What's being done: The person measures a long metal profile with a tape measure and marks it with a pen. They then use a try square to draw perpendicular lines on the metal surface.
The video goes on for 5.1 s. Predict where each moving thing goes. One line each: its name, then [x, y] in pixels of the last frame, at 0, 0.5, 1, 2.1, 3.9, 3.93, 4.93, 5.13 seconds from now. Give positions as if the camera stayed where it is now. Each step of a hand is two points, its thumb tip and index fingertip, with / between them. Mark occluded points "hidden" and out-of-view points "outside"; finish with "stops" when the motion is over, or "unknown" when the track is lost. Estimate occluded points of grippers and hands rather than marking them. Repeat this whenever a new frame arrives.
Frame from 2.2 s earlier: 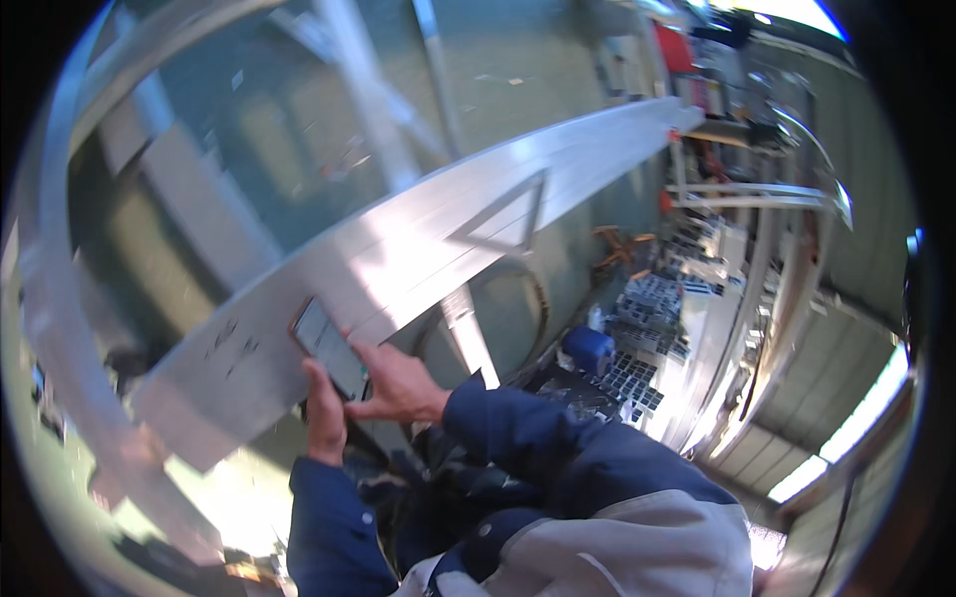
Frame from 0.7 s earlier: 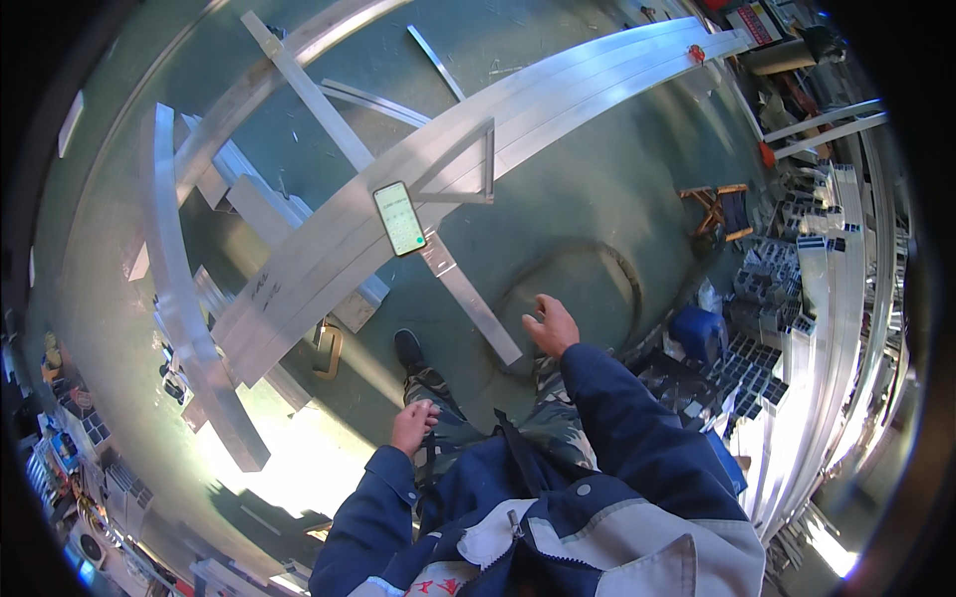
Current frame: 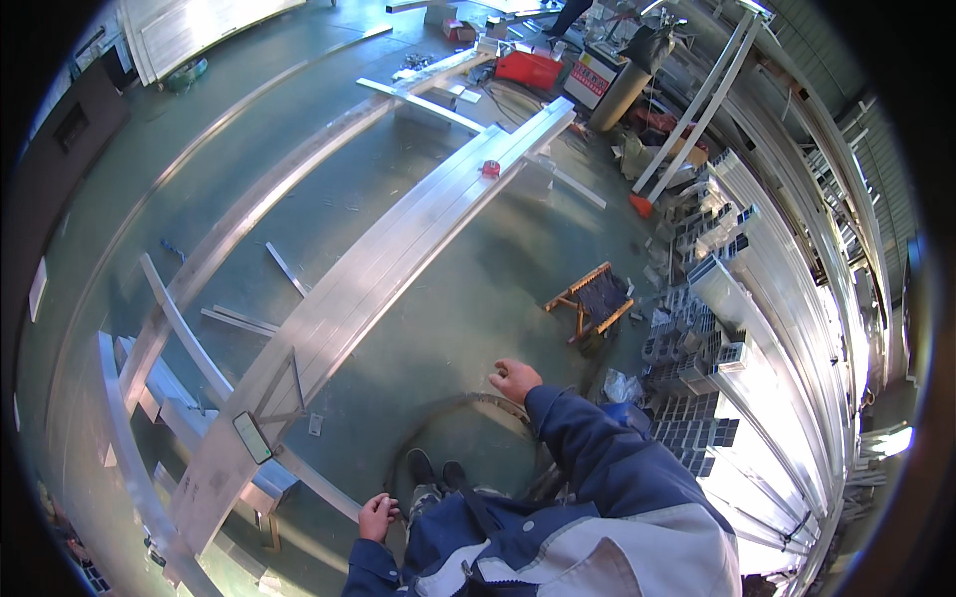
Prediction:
red tape measure: [490, 170] [490, 170] [496, 196] [421, 544] [197, 498] stops
left hand: [384, 496]/[388, 493] [370, 442]/[373, 443] [450, 432]/[449, 436] [426, 552]/[426, 534] [199, 526]/[199, 525] stops
right hand: [489, 377]/[496, 364] [505, 236]/[511, 219] [492, 204]/[495, 184] [444, 539]/[408, 528] [207, 494]/[202, 495] stops

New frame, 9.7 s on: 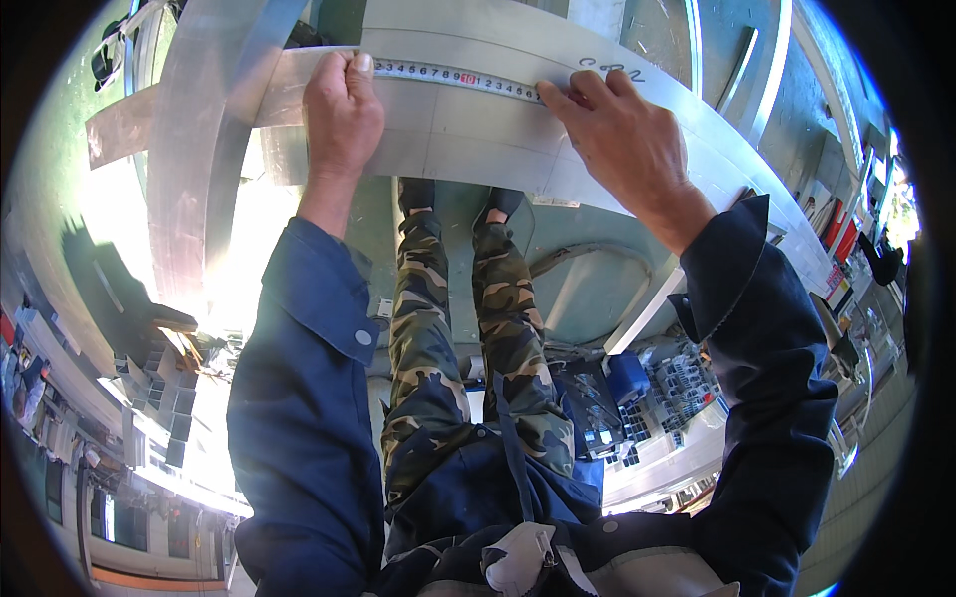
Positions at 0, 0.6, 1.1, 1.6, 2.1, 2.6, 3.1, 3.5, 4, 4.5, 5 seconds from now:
left hand: [365, 54]/[364, 68] [369, 55]/[364, 63] [367, 54]/[364, 65] [363, 52]/[364, 66] [363, 52]/[364, 65] [371, 58]/[362, 64] [367, 56]/[355, 51] stops

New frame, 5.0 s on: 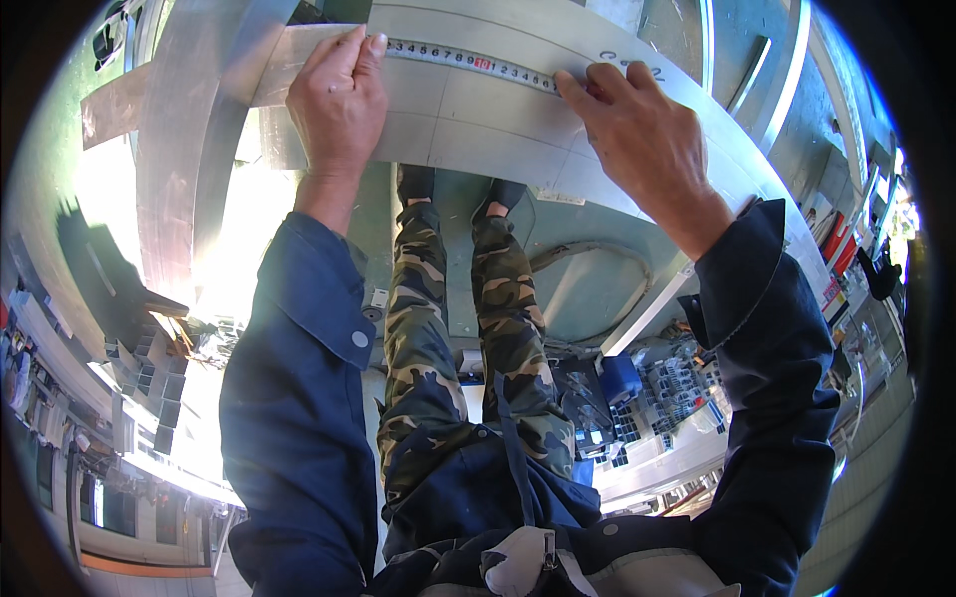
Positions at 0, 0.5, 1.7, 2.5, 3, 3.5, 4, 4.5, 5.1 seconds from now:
red tape measure: [593, 91] [592, 91] [598, 96] [515, 355] [596, 415] [650, 413] [714, 388] [754, 372] [788, 329]
left hand: [382, 37]/[366, 28] [381, 37]/[365, 28] [377, 40]/[372, 34] [502, 314]/[505, 308] [608, 386]/[601, 385] [664, 377]/[656, 383] [727, 379]/[720, 383] [749, 356]/[745, 358] [789, 323]/[788, 320]
right hand: [594, 116]/[571, 79] [593, 115]/[570, 79] [595, 121]/[567, 82] [519, 372]/[536, 339] [594, 438]/[619, 421] [664, 432]/[673, 416] [729, 409]/[733, 401] [768, 373]/[768, 366] [794, 331]/[792, 327]

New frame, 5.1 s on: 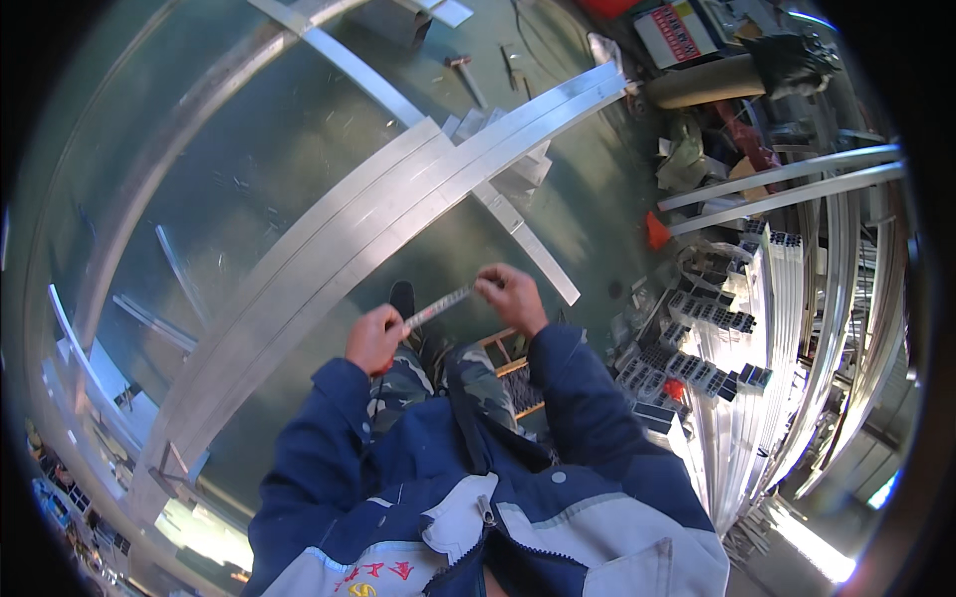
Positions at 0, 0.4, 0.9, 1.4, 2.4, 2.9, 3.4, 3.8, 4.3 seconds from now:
red tape measure: [382, 358] [382, 250] [379, 221] stops
left hand: [404, 329]/[396, 330] [398, 225]/[391, 229] [391, 202]/[385, 205] stops
right hand: [474, 286]/[476, 280] [457, 177]/[458, 174] [443, 156]/[444, 156] stops

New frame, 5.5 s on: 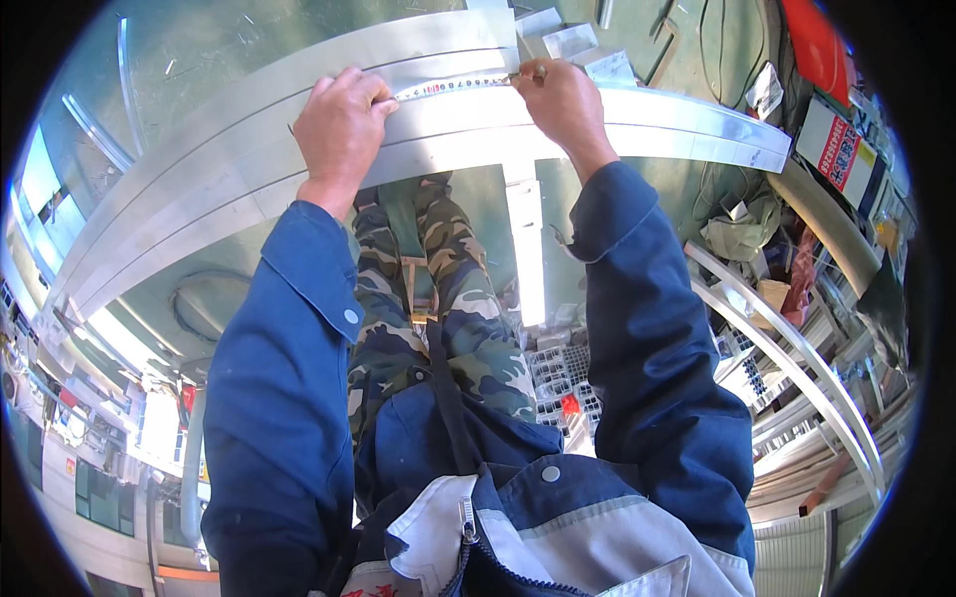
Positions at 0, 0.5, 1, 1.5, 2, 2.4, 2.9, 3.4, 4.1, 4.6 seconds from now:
red tape measure: [360, 115] [357, 128] [405, 290] [443, 225] [445, 170] [441, 169] [436, 166] [473, 145] [469, 154] [469, 154]
left hand: [391, 101]/[382, 101] [394, 112]/[387, 109] [384, 232]/[380, 231] [318, 156]/[282, 129] [336, 100]/[309, 41] [331, 103]/[305, 44] [320, 111]/[292, 49] [291, 170]/[262, 132] [449, 62]/[424, 15] [463, 57]/[435, 16]
right hand: [513, 77]/[521, 73] [518, 80]/[527, 66] [400, 308]/[410, 250] [439, 224]/[460, 198] [437, 168]/[461, 155] [434, 163]/[458, 154] [429, 162]/[456, 151] [470, 144]/[495, 120] [493, 67]/[504, 60] [496, 65]/[506, 57]

